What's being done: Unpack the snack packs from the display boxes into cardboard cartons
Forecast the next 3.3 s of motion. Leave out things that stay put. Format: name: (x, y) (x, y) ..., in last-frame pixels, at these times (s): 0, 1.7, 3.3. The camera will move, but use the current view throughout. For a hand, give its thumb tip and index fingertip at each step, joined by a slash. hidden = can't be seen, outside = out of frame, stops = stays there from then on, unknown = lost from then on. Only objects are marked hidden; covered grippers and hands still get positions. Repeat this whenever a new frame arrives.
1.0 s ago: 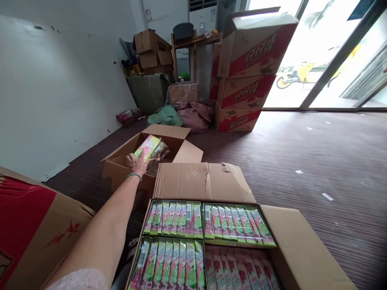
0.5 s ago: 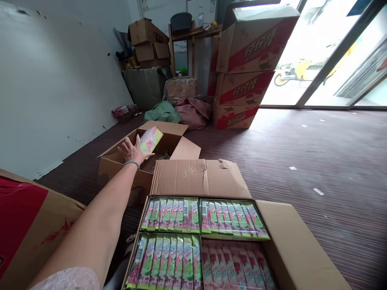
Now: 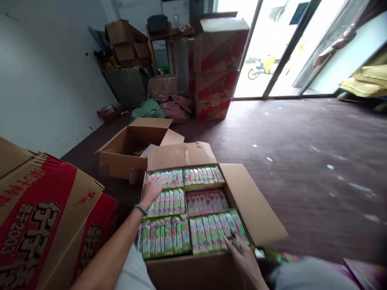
green snack display box: (216, 231) (220, 238) (188, 230)
small cutting knife: (235, 239) (257, 199) hidden
left hand: (164, 183)/(160, 179) (221, 229)/(208, 218) (169, 241)/(160, 222)
right hand: (225, 238)/(225, 240) (253, 196)/(249, 204) (166, 238)/(166, 236)

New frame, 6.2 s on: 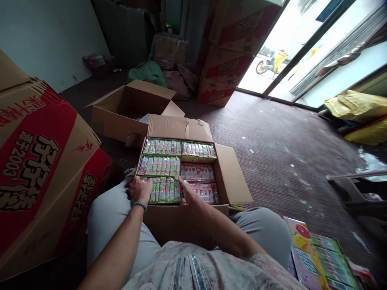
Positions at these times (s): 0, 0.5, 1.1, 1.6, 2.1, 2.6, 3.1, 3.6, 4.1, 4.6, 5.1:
green snack display box: (161, 190) (167, 190) (192, 188) (196, 190) (197, 191) (200, 184) (271, 177) (255, 194) (258, 196) stops
green snack display box: (160, 165) (160, 165) (160, 165) (160, 165) (160, 165) (160, 165) (164, 164) (163, 168) (166, 181) (188, 195) (191, 196)
small cutting knife: hidden (190, 179) hidden hidden hidden hidden hidden (259, 186) hidden hidden hidden
left hand: (150, 179)/(141, 179) (150, 174)/(141, 175) (181, 198)/(176, 175) (178, 197)/(176, 183) (176, 195)/(177, 182) (177, 190)/(172, 174) (159, 169)/(148, 165) (169, 176)/(162, 158) (156, 190)/(146, 177) (177, 201)/(175, 186) (171, 204)/(170, 188)

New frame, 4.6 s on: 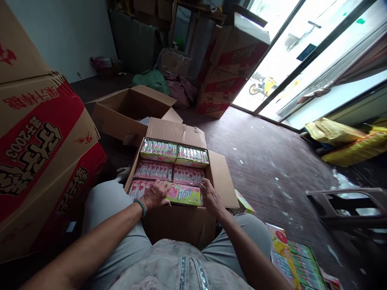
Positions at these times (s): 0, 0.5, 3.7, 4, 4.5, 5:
green snack display box: (180, 194) (183, 195) (254, 210) stops
green snack display box: (193, 155) (193, 155) (193, 155) (196, 157) (203, 162) (197, 183)
small cutting knife: hidden hidden (244, 171) (221, 170) (224, 168) hidden
left hand: (169, 200)/(169, 185) (163, 202)/(163, 187) (186, 166)/(184, 161) (195, 155)/(190, 143) (194, 166)/(191, 151) (185, 189)/(188, 174)
right hand: (201, 186)/(199, 183) (166, 192)/(164, 192) (242, 171)/(239, 171) (220, 166)/(216, 168) (224, 166)/(221, 166) (207, 175)/(203, 176)

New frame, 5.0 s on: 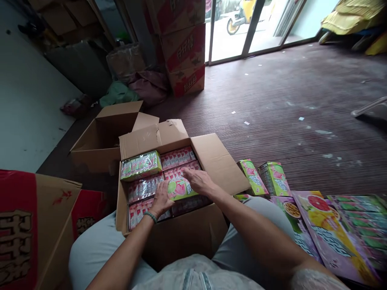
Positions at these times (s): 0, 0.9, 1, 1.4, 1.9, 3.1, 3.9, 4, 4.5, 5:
green snack display box: (183, 187) (191, 189) (191, 188) (192, 187) (185, 188) (250, 169) stops
green snack display box: (140, 165) (140, 165) (140, 165) (140, 165) (140, 165) (142, 166) (164, 205) (166, 206) (174, 203) (179, 203)
left hand: (175, 198)/(172, 180) (175, 198)/(168, 185) (175, 199)/(168, 186) (172, 199)/(168, 185) (172, 199)/(168, 185) (149, 170)/(139, 155) (154, 197)/(157, 194) (156, 203)/(160, 195) (160, 223)/(154, 197) (153, 216)/(152, 210)
right hand: (185, 176)/(185, 177) (176, 193)/(178, 194) (180, 191)/(182, 193) (215, 179)/(217, 181) (192, 189)/(193, 180) (212, 174)/(214, 166) (209, 177)/(211, 172) (209, 178)/(211, 172) (176, 203)/(181, 203) (155, 215)/(158, 215)

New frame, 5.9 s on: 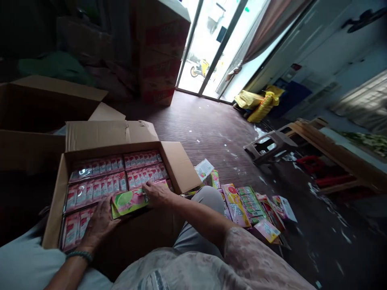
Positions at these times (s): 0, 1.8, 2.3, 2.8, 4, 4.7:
green snack display box: (130, 201) (207, 169) stops
pink snack display box: (97, 189) hidden hidden (99, 189) (96, 190) (103, 183)

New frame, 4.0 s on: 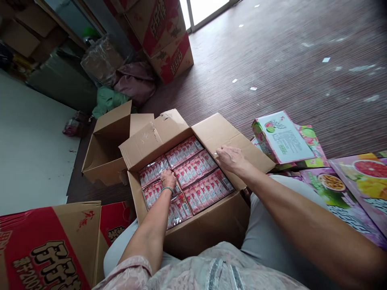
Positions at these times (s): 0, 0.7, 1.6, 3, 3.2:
pink snack display box: (159, 190) (158, 188) (160, 187) (157, 183) (165, 184)
pink snack display box: (177, 211) (177, 211) (177, 211) (195, 181) (197, 178)
small cutting knife: (216, 155) (217, 155) (217, 157) (228, 143) hidden
left hand: (173, 173)/(174, 175) (163, 182)/(166, 184) (170, 188)/(166, 177) (161, 181)/(138, 165) (172, 188)/(145, 164)
right hand: (217, 157)/(219, 157) (218, 158)/(219, 159) (216, 160)/(217, 159) (224, 145)/(226, 144) (206, 167)/(204, 145)

